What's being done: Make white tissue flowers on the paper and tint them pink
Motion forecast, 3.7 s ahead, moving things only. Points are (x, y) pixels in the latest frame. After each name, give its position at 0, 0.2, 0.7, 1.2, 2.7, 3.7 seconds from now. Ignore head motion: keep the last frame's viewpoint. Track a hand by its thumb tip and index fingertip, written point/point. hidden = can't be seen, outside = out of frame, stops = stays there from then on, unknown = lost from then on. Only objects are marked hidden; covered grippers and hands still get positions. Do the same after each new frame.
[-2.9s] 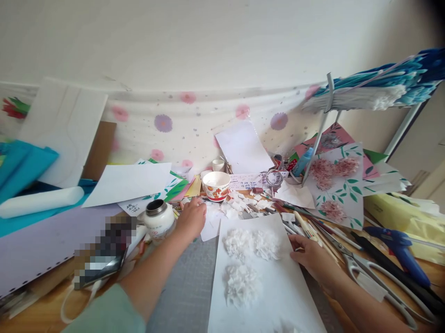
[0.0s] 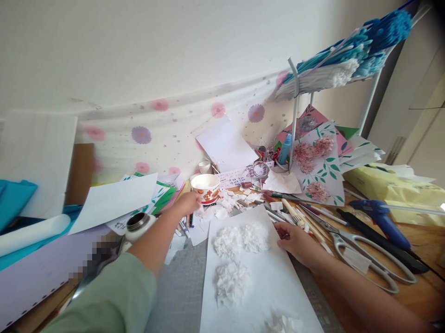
left hand: (200, 201)/(198, 198) (214, 214)/(213, 209) (216, 209)/(214, 205) (213, 190)/(211, 186) (172, 248)/(172, 248) (150, 275)/(152, 278)
right hand: (268, 235)/(266, 232) (268, 235)/(266, 232) (268, 235)/(266, 233) (268, 236)/(267, 234) (274, 242)/(270, 237) (279, 246)/(271, 236)

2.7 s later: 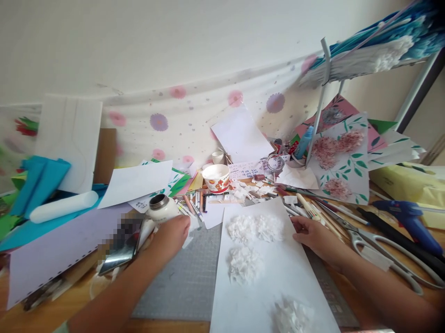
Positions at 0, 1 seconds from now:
left hand: (188, 228)/(188, 228) (168, 248)/(170, 251)

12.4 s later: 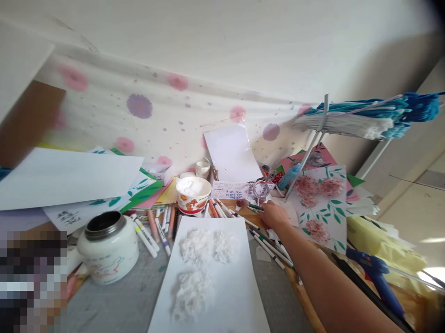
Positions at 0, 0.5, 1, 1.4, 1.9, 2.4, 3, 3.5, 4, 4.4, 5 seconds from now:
pink blush palette: hidden hidden (273, 231) (225, 327) (189, 274) outside (209, 312) (211, 320) outside (220, 332) (202, 281)
green-handled makeup brush: (257, 207) (256, 204) (295, 281) (291, 256) (287, 236) outside outside outside outside (286, 246) outside
crumpled white tissue sheet: (287, 210) (289, 209) (286, 222) (262, 289) (275, 215) (283, 236) stops
right hand: (261, 213)/(263, 208) (260, 207)/(263, 202) (293, 252)/(289, 238) outside (287, 234)/(287, 223) outside/(219, 320) outside/(228, 320) outside/(235, 329) (278, 287)/(263, 260) (275, 247)/(276, 225) outside/(328, 288)

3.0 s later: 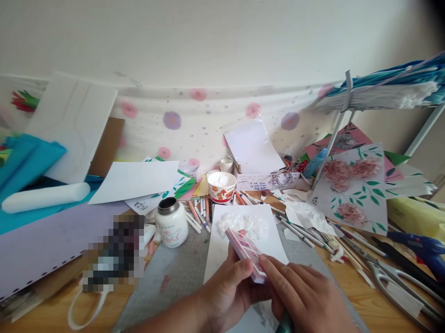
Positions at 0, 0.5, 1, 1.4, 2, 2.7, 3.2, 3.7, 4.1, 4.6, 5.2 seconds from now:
pink blush palette: (246, 254) (248, 258) (263, 272) (255, 264) (239, 239) (255, 261) (239, 242) (222, 223) (217, 219) (213, 216) (211, 215)
green-handled makeup brush: (285, 324) (289, 332) (306, 281) (310, 221) (411, 288) (300, 235) (265, 216) (273, 203) (251, 231) (243, 231) (244, 232)
left hand: (253, 261)/(262, 244) (254, 264)/(262, 246) (257, 274)/(285, 272) (240, 240)/(277, 253) (225, 219)/(247, 220) (241, 237)/(263, 239) (227, 222)/(245, 221) (210, 210)/(227, 206) (206, 206)/(223, 201) (199, 205)/(215, 197) (196, 205)/(212, 195)
right hand: (275, 295)/(261, 262) (284, 296)/(266, 265) (300, 245)/(285, 224) (298, 221)/(299, 205) (363, 278)/(344, 242) (278, 234)/(275, 235) (257, 229)/(246, 226) (257, 216)/(257, 216) (249, 245)/(240, 245) (241, 242)/(237, 244) (231, 240)/(237, 244)

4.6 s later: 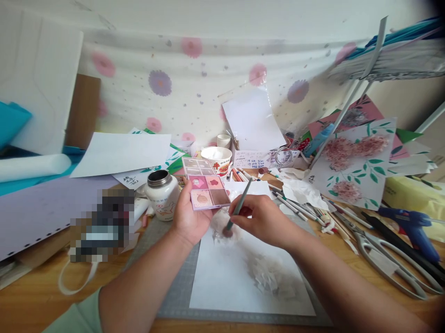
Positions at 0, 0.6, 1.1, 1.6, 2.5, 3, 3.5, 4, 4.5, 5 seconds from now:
pink blush palette: (208, 191) (206, 189) (204, 190) (206, 190) (206, 190) (221, 203) (226, 207) (226, 207) (207, 191) (205, 189)
green-handled makeup brush: (239, 205) (240, 206) (242, 204) (241, 210) (237, 209) (264, 175) (248, 185) (255, 193) (239, 209) (247, 192)
left hand: (192, 178)/(210, 171) (188, 178)/(206, 169) (187, 178)/(205, 168) (188, 178)/(205, 169) (189, 178)/(206, 169) (207, 189)/(227, 187) (210, 190)/(230, 189) (209, 189)/(230, 190) (189, 176)/(206, 171) (187, 174)/(205, 169)
right hand: (237, 215)/(232, 217) (226, 214)/(232, 218) (229, 212)/(233, 215) (229, 215)/(233, 219) (227, 213)/(229, 214) (252, 176)/(251, 177) (238, 196)/(231, 193) (241, 198)/(233, 204) (229, 213)/(233, 215) (226, 205)/(230, 209)

